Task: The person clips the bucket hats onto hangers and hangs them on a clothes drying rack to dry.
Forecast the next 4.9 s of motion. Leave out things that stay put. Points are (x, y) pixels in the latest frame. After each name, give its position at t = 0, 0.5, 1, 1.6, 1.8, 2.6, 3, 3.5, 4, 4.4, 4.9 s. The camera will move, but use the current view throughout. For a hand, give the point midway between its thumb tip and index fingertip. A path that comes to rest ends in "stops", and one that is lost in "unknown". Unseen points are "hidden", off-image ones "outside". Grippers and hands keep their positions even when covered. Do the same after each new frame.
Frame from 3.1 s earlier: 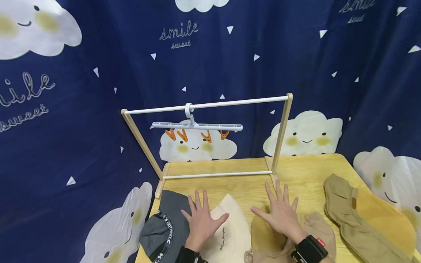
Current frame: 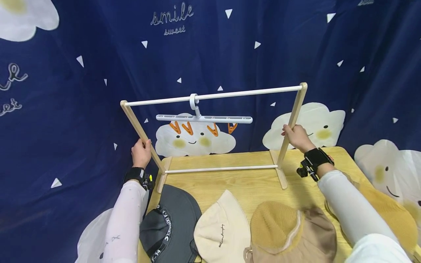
wooden drying rack with white rails: (214, 96) (223, 95) (235, 95) (243, 94) (246, 94) (252, 94) stops
pale blue hanger with orange clips: (202, 118) (208, 118) (218, 118) (226, 119) (226, 119) (233, 117) stops
left hand: (151, 142) (156, 141) (163, 142) (169, 142) (171, 142) (176, 143) (176, 144) (172, 153) (174, 174) (179, 196) (183, 205)
right hand: (286, 128) (292, 127) (301, 127) (309, 128) (311, 127) (316, 125) (317, 124) (330, 125) (287, 124) (267, 126) (264, 126)

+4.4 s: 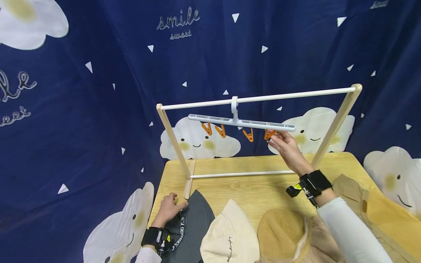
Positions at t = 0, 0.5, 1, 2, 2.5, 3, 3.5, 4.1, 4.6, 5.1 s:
dark gray bucket hat: (188, 230) (188, 230) (188, 230) (188, 230) (188, 230) (188, 227) (182, 218) (184, 213) (189, 215) (195, 203)
left hand: (183, 199) (187, 208) (189, 210) (190, 209) (187, 207) (186, 201) (184, 194) (189, 187) (193, 182) (200, 174)
right hand: (273, 131) (270, 131) (269, 132) (265, 140) (268, 139) (268, 139) (269, 137) (265, 138) (262, 139) (261, 139)

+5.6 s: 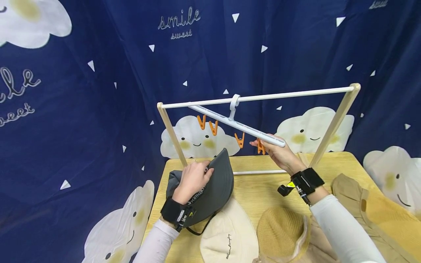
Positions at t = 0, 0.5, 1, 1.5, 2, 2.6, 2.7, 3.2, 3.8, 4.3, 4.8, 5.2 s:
pale blue hanger with orange clips: (234, 124) (233, 124) (233, 124) (232, 124) (233, 123) (233, 124) (233, 124) (234, 123) (235, 123) (241, 121) (246, 122) (249, 121)
dark gray bucket hat: (203, 190) (217, 189) (230, 188) (232, 191) (234, 190) (236, 192) (236, 192) (246, 194) (251, 191) (263, 185) (270, 184) (272, 184)
left hand: (214, 167) (230, 170) (243, 169) (247, 170) (250, 167) (252, 166) (252, 166) (257, 163) (262, 161) (270, 156) (279, 154) (285, 149)
right hand: (259, 138) (258, 139) (258, 139) (258, 140) (258, 140) (258, 141) (258, 141) (260, 139) (266, 137) (277, 133) (283, 128) (287, 124)

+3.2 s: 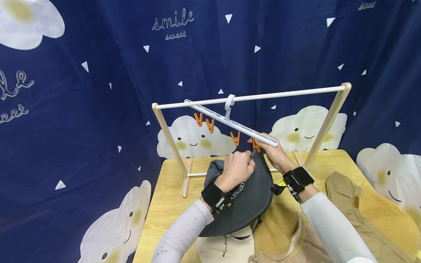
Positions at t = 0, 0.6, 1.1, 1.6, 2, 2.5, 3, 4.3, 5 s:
pale blue hanger with orange clips: (229, 122) (230, 122) (236, 120) (241, 121) stops
dark gray bucket hat: (241, 192) (246, 189) (257, 182) (264, 182) (267, 183) (271, 184) (268, 184) (260, 185) (260, 185)
cream bucket hat: (226, 245) (226, 245) (226, 245) (226, 245) (226, 245) (226, 245) (226, 245) (226, 245) (215, 242)
left hand: (251, 161) (256, 159) (265, 154) (274, 152) (279, 147) (282, 145) (273, 147) (223, 200) (217, 224)
right hand: (254, 138) (260, 136) (271, 132) (277, 126) (280, 122) (284, 126) (289, 135) (257, 130) (253, 131)

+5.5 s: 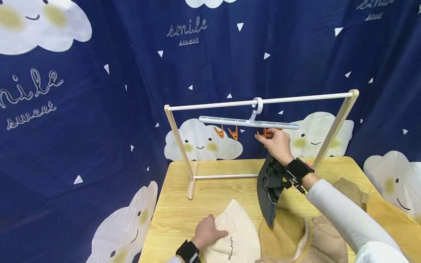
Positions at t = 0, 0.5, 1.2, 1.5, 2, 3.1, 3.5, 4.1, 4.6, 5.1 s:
pale blue hanger with orange clips: (251, 123) (250, 123) (248, 123) (248, 124) (248, 123) (245, 124) (244, 125) stops
cream bucket hat: (232, 235) (232, 235) (227, 231) (225, 228) (224, 220) (233, 188) (236, 182) (240, 177) (245, 181) (246, 182)
left hand: (223, 229) (225, 225) (225, 214) (224, 208) (223, 198) (234, 170) (236, 162) (243, 159) (248, 162) (252, 161)

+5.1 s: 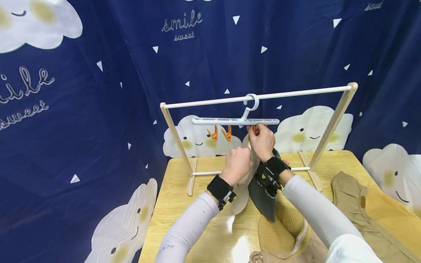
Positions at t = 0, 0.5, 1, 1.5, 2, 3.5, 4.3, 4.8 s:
cream bucket hat: (243, 178) (245, 178) (246, 177) (248, 172) (249, 163) (243, 161) stops
left hand: (250, 157) (252, 152) (251, 153) (250, 154) (248, 157) (251, 204) (280, 234) (285, 240)
right hand: (253, 130) (255, 130) (253, 131) (253, 133) (260, 139) (240, 128) (225, 122) (222, 122)

